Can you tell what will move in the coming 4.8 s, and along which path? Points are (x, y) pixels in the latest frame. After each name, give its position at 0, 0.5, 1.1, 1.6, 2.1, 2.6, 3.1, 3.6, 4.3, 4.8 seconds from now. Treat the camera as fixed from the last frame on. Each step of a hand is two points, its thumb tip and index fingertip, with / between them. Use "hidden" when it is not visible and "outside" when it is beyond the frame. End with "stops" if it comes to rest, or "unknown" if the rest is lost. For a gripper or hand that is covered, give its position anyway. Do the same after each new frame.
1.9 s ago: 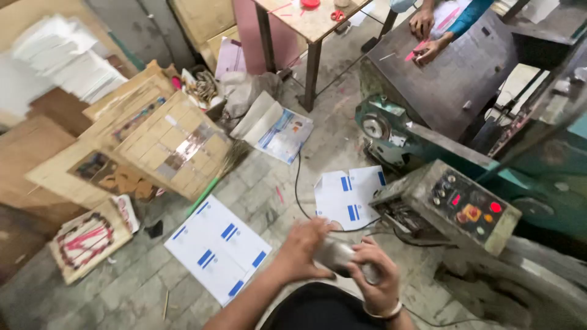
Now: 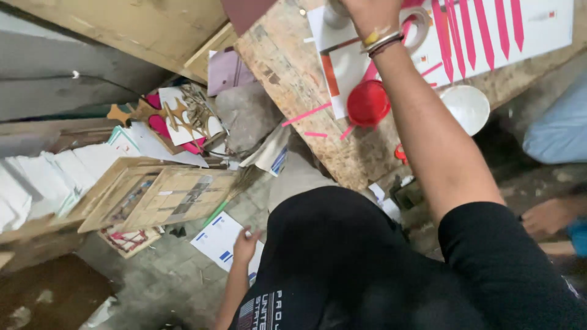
thick bundle of pink strips: (374, 66) (374, 66) (383, 46) (375, 61) (432, 92) (442, 85) (420, 72) (251, 16) (308, 54) (330, 71)
thin bundle of pink strips: hidden hidden hidden hidden hidden hidden (387, 22) (91, 44) (128, 25) (300, 84)
left hand: (258, 235)/(248, 232) (326, 102)/(319, 88) (361, 92)/(354, 100) (332, 133)/(333, 131) (355, 170)/(362, 138) (395, 124)/(406, 107) (378, 117)/(386, 105) (243, 95)/(240, 84) (212, 68)/(213, 65) (318, 120)/(314, 112)

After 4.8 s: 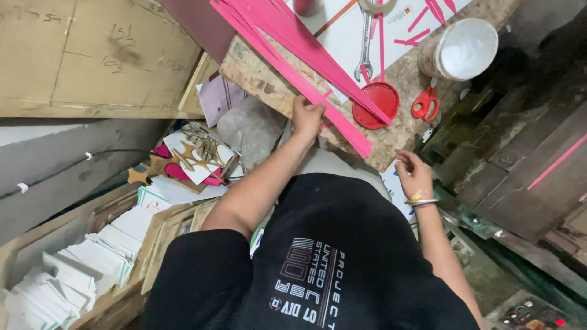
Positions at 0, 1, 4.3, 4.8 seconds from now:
thin bundle of pink strips: (293, 78) (255, 51) hidden hidden
left hand: (323, 105)/(316, 99) (351, 109)/(339, 105) outside outside
right hand: (397, 163)/(400, 153) (464, 279)/(470, 273) unknown

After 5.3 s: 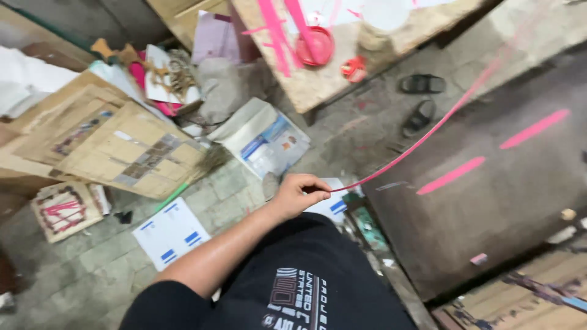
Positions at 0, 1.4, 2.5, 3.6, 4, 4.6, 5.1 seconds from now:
red-handled scissors: (354, 68) (322, 80) (228, 11) (319, 100) (318, 88) stops
long pink strip: (440, 124) outside outside outside outside stops
short pink strip piece: hidden hidden hidden (234, 34) (260, 45) (199, 10) (243, 39)
left hand: (326, 196)/(328, 191) outside outside (235, 30)/(239, 31) (268, 32)/(269, 33) (199, 8)/(201, 12) (249, 27)/(253, 24)
right hand: (511, 305)/(523, 301) (316, 90)/(314, 98) (200, 27)/(219, 31) (304, 97)/(311, 109) (282, 60)/(287, 63) (265, 28)/(264, 32) (260, 31)/(259, 39)

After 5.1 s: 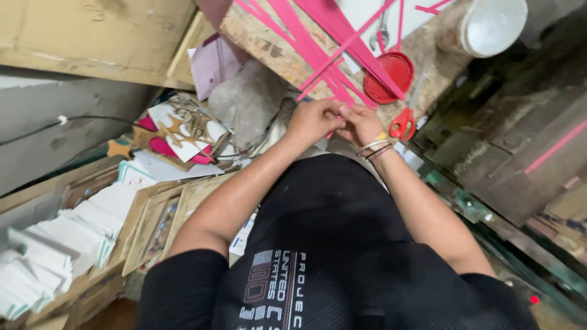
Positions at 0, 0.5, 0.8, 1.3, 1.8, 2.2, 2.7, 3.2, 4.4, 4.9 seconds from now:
long pink strip: (347, 46) (367, 23) (370, 32) (362, 93) (298, 152) (263, 157) (232, 129) (239, 102) hidden hidden
short pink strip piece: (332, 128) (387, 145) (394, 134) (367, 161) (333, 188) (307, 189) (270, 169) (271, 150) hidden hidden
small bunch of long pink strips: hidden hidden hidden hidden hidden hidden hidden hidden (541, 222) outside
left hand: (342, 121)/(339, 109) (330, 81)/(329, 79) (328, 89)/(326, 82) (369, 155)/(364, 144) (340, 192)/(329, 183) (312, 192)/(302, 183) (275, 175)/(268, 165) (276, 157)/(272, 145) (345, 248)/(349, 256) (520, 288)/(547, 298)
right hand: (344, 108)/(340, 111) (395, 140)/(397, 133) (400, 128)/(400, 124) (373, 146)/(369, 142) (342, 105)/(348, 90) (344, 90)/(349, 81) (345, 91)/(349, 83) (363, 85)/(366, 79) (378, 230)/(380, 217) (507, 272)/(519, 264)

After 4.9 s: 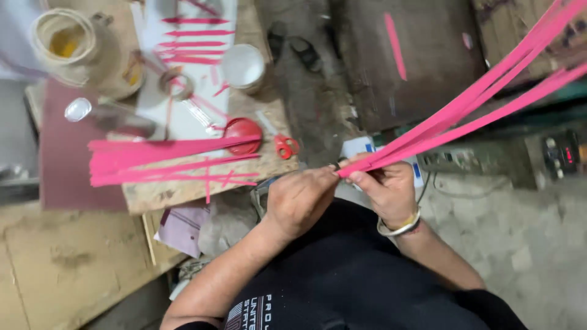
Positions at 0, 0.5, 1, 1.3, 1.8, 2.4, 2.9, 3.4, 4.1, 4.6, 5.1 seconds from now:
small bunch of long pink strips: (463, 115) (558, 98) (503, 102) (495, 97) (479, 80) (464, 60) (515, 54) (523, 54) (534, 60) (531, 65) (537, 53)
left hand: (334, 182)/(335, 173) (451, 131)/(451, 115) (402, 107)/(403, 100) (401, 104)/(401, 98) (399, 106)/(398, 101) (449, 97)/(445, 90) (486, 116)/(490, 96) (494, 116)/(493, 107) (508, 122)/(502, 115) (503, 128)/(495, 115) (513, 111)/(509, 113)
right hand: (355, 174)/(354, 160) (458, 127)/(456, 117) (415, 104)/(415, 95) (409, 101)/(410, 93) (403, 104)/(403, 99) (450, 79)/(445, 81) (497, 78)/(490, 78) (509, 81)/(500, 82) (521, 87)/(513, 89) (516, 92)/(506, 93) (517, 89)/(507, 89)

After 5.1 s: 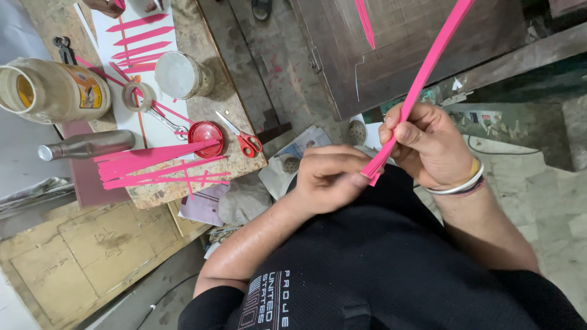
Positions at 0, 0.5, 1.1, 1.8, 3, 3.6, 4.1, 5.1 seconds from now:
thick bundle of pink strips: (151, 157) (151, 157) (151, 157) (151, 157) (151, 157) (151, 157) (151, 157) (136, 166)
small bunch of long pink strips: (419, 82) (438, 71) (506, 42) (458, 65) (423, 33) (345, 46) (85, 206) (95, 311)
left hand: (365, 177)/(373, 171) (387, 168)/(382, 161) (392, 113)/(388, 98) (357, 102)/(357, 97) (398, 106)/(401, 85) (305, 158)/(302, 147) (130, 280)/(124, 276) (91, 315)/(92, 312)
right hand: (403, 128)/(394, 124) (417, 117)/(407, 113) (400, 99)/(399, 93) (362, 99)/(362, 94) (416, 52)/(410, 56) (312, 154)/(292, 132) (199, 187)/(186, 166) (174, 160)/(169, 144)

